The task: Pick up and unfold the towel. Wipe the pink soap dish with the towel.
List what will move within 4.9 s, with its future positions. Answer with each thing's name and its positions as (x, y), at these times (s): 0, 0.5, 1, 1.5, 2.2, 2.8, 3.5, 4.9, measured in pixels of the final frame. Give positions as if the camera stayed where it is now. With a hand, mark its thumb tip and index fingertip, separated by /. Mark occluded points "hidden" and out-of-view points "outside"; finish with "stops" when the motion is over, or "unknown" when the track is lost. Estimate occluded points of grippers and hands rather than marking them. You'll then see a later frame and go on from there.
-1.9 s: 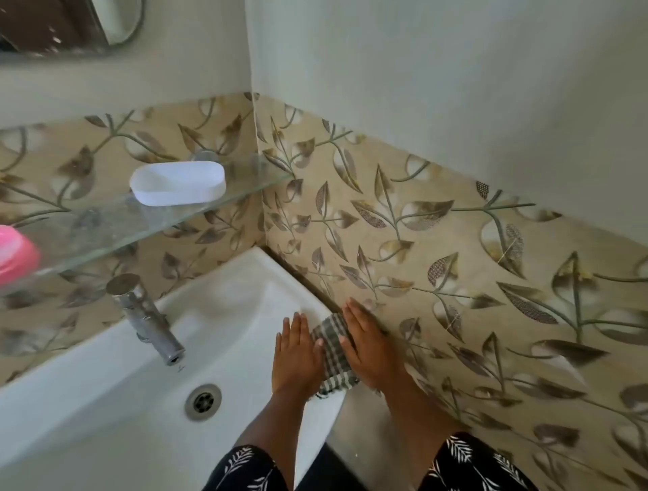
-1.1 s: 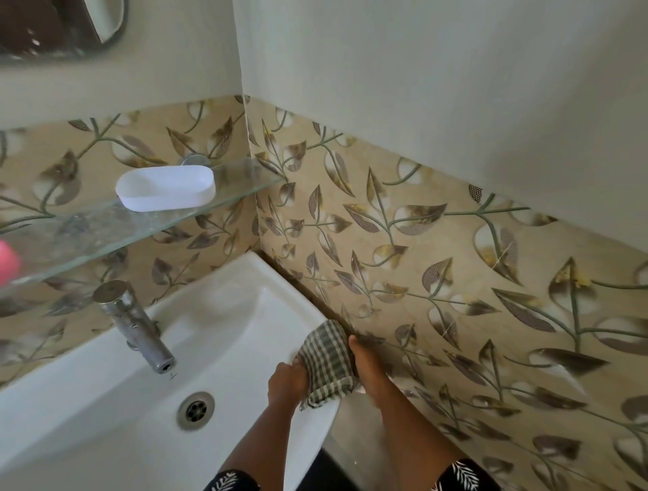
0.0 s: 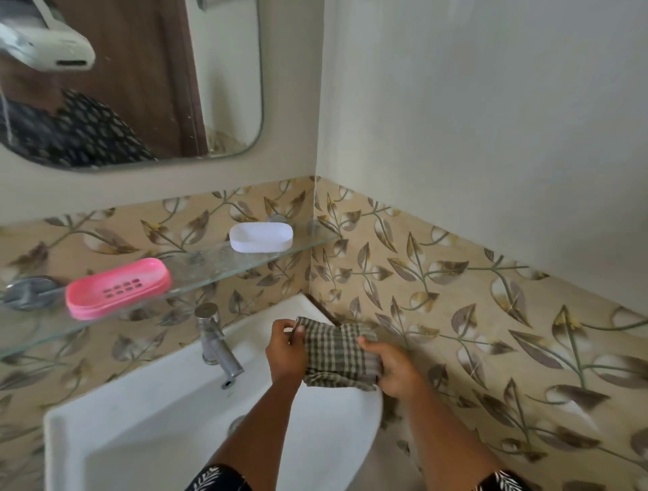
green checked towel: (334, 354) (283, 347) (210, 390) (180, 341) (168, 348) (188, 262) (149, 207) (165, 203)
left hand: (298, 325)/(297, 325) (244, 309)/(244, 326) (234, 322)/(230, 334) (176, 261)/(170, 273) (162, 275)/(162, 287) (125, 256)/(215, 262) (93, 175)/(82, 182) (112, 177)/(121, 187)
right hand: (353, 344)/(350, 346) (302, 320)/(292, 320) (247, 335)/(223, 322) (187, 283)/(200, 279) (192, 300)/(192, 305) (202, 177)/(195, 187) (199, 152)/(195, 164) (190, 186)/(178, 192)

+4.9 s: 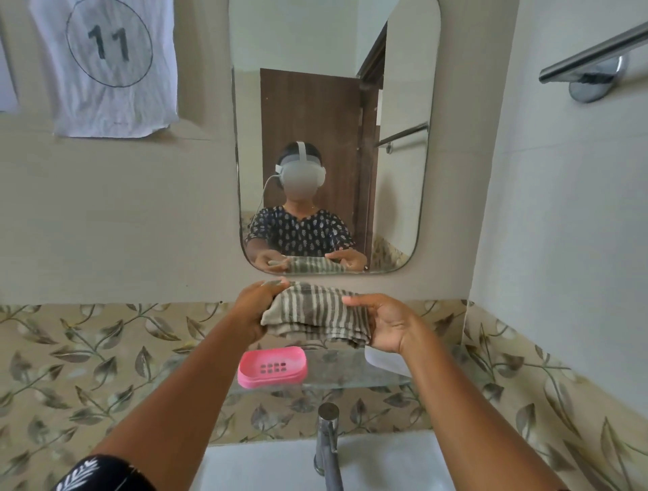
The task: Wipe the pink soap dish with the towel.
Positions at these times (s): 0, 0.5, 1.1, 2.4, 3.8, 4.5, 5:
green checked towel: (317, 313) (361, 296) (378, 306) (258, 352) (252, 354) (251, 362) (248, 365)
left hand: (290, 285)/(294, 291) (275, 338)/(255, 329) (265, 381)/(258, 350) (268, 385)/(254, 357) stops
right hand: (338, 302)/(330, 302) (365, 268)/(357, 270) (369, 277)/(367, 279) (263, 359)/(253, 358) (259, 357)/(249, 359) (249, 370)/(245, 364) (245, 372)/(245, 364)

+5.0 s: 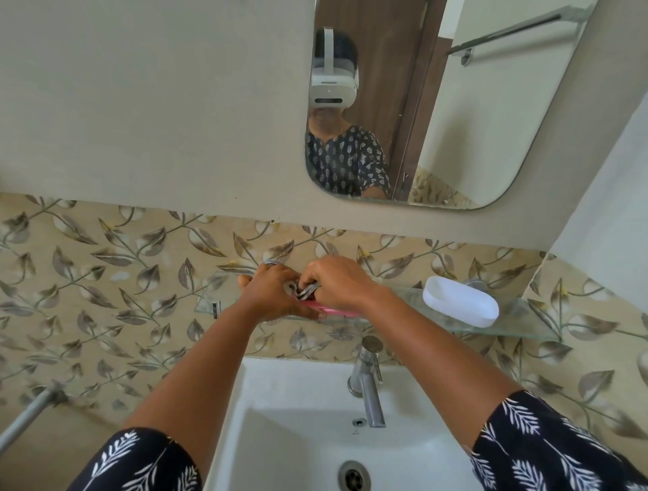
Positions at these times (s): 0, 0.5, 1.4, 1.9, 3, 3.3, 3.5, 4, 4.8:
green checked towel: (303, 292) (303, 291) (300, 288) (335, 297) (333, 300) (325, 301) (333, 301) (352, 301) (353, 302)
pink soap dish: (324, 308) (326, 312) (318, 306) (320, 295) (321, 293) (319, 293) (322, 294) (323, 293) (327, 295)
right hand: (300, 298)/(298, 290) (313, 293)/(297, 286) (299, 292)/(294, 283) (351, 291)/(325, 296) (351, 295)/(324, 305) (344, 295)/(320, 303) (351, 296)/(332, 304) (357, 323)/(338, 313) (360, 335)/(344, 308)

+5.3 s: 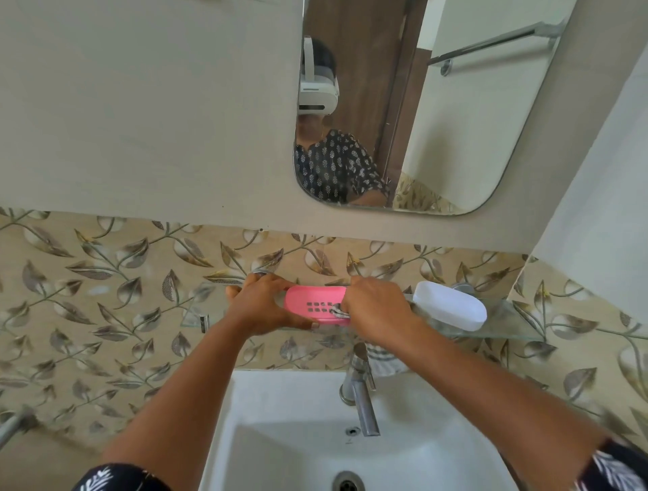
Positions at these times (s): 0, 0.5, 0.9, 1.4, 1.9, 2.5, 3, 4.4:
green checked towel: (349, 316) (371, 331) (307, 310) (364, 348) (359, 350) (353, 353) (375, 341) (390, 268)
pink soap dish: (317, 305) (318, 304) (299, 298) (311, 303) (296, 301) (292, 305) (318, 306) (322, 305)
right hand: (347, 313)/(350, 302) (343, 298)/(350, 292) (316, 310)/(302, 310) (330, 300)/(334, 292) (311, 301)/(310, 298) (297, 295)/(307, 299) (341, 288)/(341, 290) (404, 243)/(392, 250)

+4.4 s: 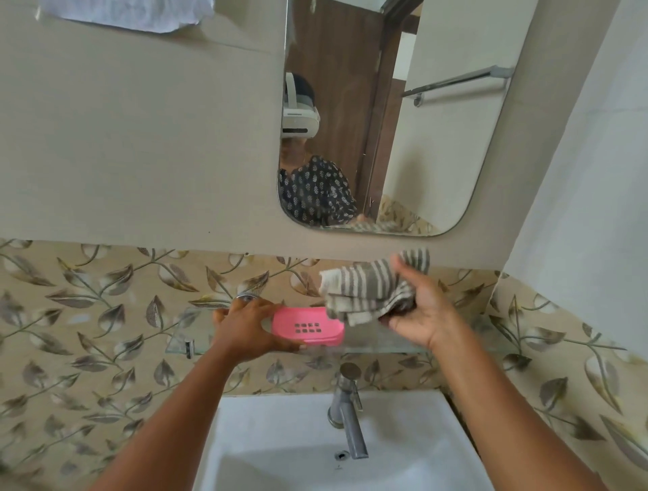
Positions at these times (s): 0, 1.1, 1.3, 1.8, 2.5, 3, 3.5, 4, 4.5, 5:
green checked towel: (371, 289) (282, 311) (282, 320) (295, 319) (288, 321) (294, 325) (295, 324) (306, 327) (296, 321) (372, 302)
pink soap dish: (308, 326) (289, 331) (292, 336) (291, 329) (296, 343) (314, 344) (305, 336) (301, 330) (289, 335) (309, 327)
left hand: (305, 346)/(284, 300) (308, 347)/(280, 312) (307, 348)/(286, 314) (307, 346)/(287, 304) (305, 349)/(287, 311) (303, 348)/(286, 311) (304, 349)/(289, 309) (304, 346)/(289, 307) (309, 346)/(282, 310) (306, 356)/(282, 288)
right hand: (383, 264)/(373, 271) (305, 322)/(300, 320) (308, 329)/(292, 324) (317, 320)/(312, 324) (293, 320)/(280, 319) (303, 329)/(285, 329) (317, 312)/(309, 321) (325, 313)/(331, 319) (310, 321)/(315, 324) (372, 288)/(365, 281)

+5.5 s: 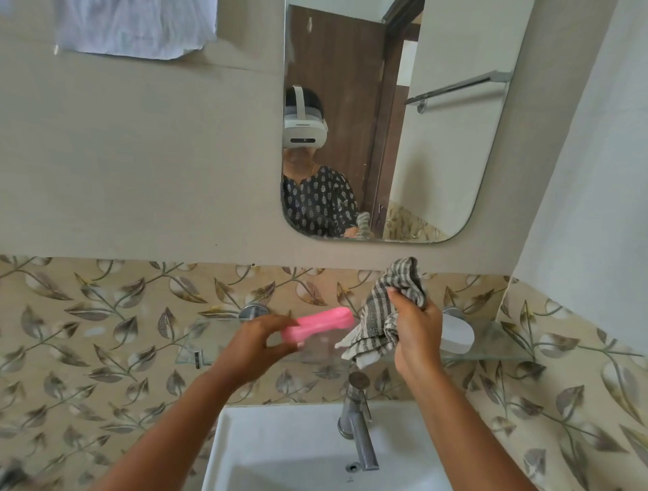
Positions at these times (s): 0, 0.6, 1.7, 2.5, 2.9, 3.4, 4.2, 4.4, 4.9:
green checked towel: (383, 312) (385, 327) (332, 323) (320, 320) (325, 307) (320, 314) (325, 314) (323, 315) (317, 315)
pink soap dish: (319, 324) (311, 308) (303, 308) (295, 300) (298, 319) (280, 334) (285, 333) (281, 335) hidden
left hand: (302, 347)/(303, 329) (290, 321)/(288, 297) (285, 316)/(292, 298) (278, 319)/(295, 295) (281, 318)/(292, 294) (281, 326)/(299, 297) stops
right hand: (388, 289)/(393, 283) (391, 303)/(394, 297) (327, 340)/(318, 306) (297, 339)/(292, 299) (330, 317)/(327, 294) (298, 330)/(291, 291) (298, 320)/(303, 287) (299, 326)/(296, 290) (307, 324)/(287, 300)

